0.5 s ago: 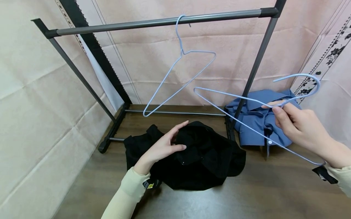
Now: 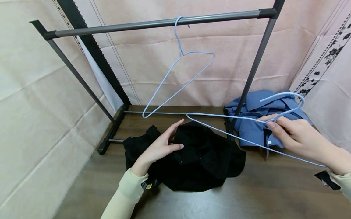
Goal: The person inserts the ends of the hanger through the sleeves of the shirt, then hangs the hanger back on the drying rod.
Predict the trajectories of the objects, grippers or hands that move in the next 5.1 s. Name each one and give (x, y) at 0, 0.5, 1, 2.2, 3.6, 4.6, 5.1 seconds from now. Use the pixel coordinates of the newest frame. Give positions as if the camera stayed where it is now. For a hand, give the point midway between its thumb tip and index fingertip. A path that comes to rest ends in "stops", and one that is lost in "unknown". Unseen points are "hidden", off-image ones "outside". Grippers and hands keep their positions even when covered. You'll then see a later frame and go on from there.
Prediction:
light blue wire hanger: (267, 122) (266, 130) (261, 137) (249, 136) (236, 135) (240, 132) (247, 138)
black button-up shirt: (189, 159) (189, 159) (189, 158) (188, 160) (181, 161) (180, 159) (183, 161)
left hand: (182, 132) (182, 132) (183, 132) (190, 134) (223, 136) (202, 132) (178, 123)
right hand: (265, 129) (274, 138) (262, 144) (247, 141) (233, 142) (238, 136) (245, 142)

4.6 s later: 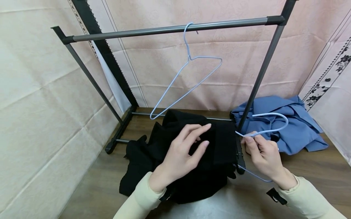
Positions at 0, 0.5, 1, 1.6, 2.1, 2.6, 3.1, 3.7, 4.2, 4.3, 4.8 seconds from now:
light blue wire hanger: (246, 136) (253, 142) (259, 144) (261, 146) (255, 145) (268, 145) (254, 144) (243, 142) (239, 143) (239, 143) (242, 143)
black button-up shirt: (185, 159) (188, 162) (186, 162) (187, 163) (186, 163) (182, 162) (186, 164) stops
left hand: (208, 134) (185, 125) (177, 126) (178, 130) (178, 128) (169, 125) (181, 131) (196, 137) (211, 140) (212, 140) (203, 131)
right hand: (244, 140) (251, 146) (257, 148) (260, 150) (255, 148) (268, 149) (254, 148) (241, 150) (237, 152) (237, 151) (240, 149)

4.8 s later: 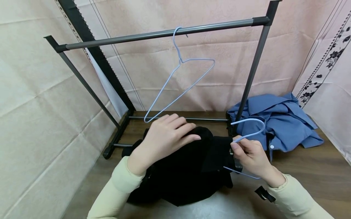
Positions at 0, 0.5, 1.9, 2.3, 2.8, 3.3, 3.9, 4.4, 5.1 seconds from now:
light blue wire hanger: (234, 142) (244, 142) (226, 144) (220, 143) (211, 136) (206, 133) (200, 127) (184, 118) (180, 114)
left hand: (195, 132) (168, 129) (206, 142) (199, 147) (189, 139) (185, 137) (182, 132) (170, 123) (159, 126)
right hand: (232, 148) (241, 150) (223, 148) (218, 146) (240, 130) (233, 141) (219, 155) (230, 148) (245, 135)

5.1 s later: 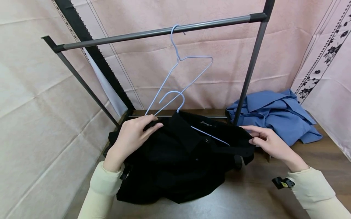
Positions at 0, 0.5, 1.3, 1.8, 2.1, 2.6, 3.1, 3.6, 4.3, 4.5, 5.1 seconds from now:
light blue wire hanger: (179, 113) (184, 111) (187, 115) (192, 114) (198, 118) (204, 124) (210, 122) (220, 120) (221, 122) (219, 125) (216, 125)
black button-up shirt: (180, 158) (181, 156) (181, 159) (185, 158) (187, 158) (189, 161) (191, 160) (189, 157) (192, 161) stops
left hand: (159, 125) (163, 127) (167, 130) (172, 129) (178, 129) (183, 132) (178, 129) (157, 125) (158, 133) (159, 139) (152, 140)
right hand: (244, 132) (236, 137) (231, 139) (226, 134) (221, 134) (214, 137) (219, 136) (228, 130) (232, 132) (231, 135) (229, 140)

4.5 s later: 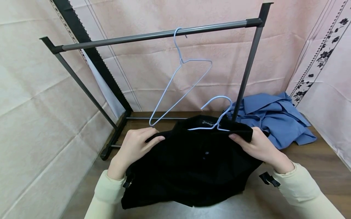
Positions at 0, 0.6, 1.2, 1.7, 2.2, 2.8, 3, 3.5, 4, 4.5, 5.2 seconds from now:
light blue wire hanger: (217, 127) (214, 126) (201, 122) (197, 121) (205, 123) (212, 114) (215, 113) (221, 110) (223, 113) (221, 118) (216, 113)
black button-up shirt: (191, 164) (189, 164) (190, 164) (196, 168) (199, 169) (202, 165) (203, 165) (204, 164) (206, 165) (206, 167) (198, 165)
left hand: (157, 140) (151, 141) (144, 137) (143, 138) (147, 138) (145, 135) (143, 135) (151, 144) (158, 157) (156, 161) (141, 152)
right hand: (229, 136) (227, 141) (244, 143) (250, 143) (249, 142) (264, 135) (266, 134) (269, 133) (271, 133) (270, 135) (264, 133)

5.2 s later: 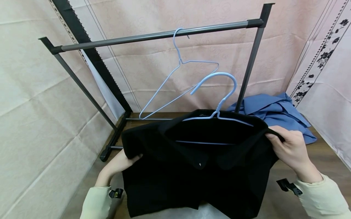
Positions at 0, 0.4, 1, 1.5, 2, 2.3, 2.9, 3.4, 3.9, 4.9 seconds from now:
light blue wire hanger: (217, 114) (217, 114) (209, 108) (173, 77) (128, 51) (127, 50) (135, 57) (136, 67) (135, 68) (132, 67)
black button-up shirt: (199, 166) (196, 166) (187, 163) (162, 147) (143, 134) (145, 133) (149, 138) (150, 145) (150, 146) (142, 132)
left hand: (141, 153) (133, 151) (106, 141) (78, 129) (70, 113) (82, 119) (103, 144) (113, 161) (120, 160) (93, 97)
right hand: (265, 134) (264, 135) (258, 132) (233, 122) (188, 102) (173, 93) (165, 91) (165, 99) (166, 102) (146, 117)

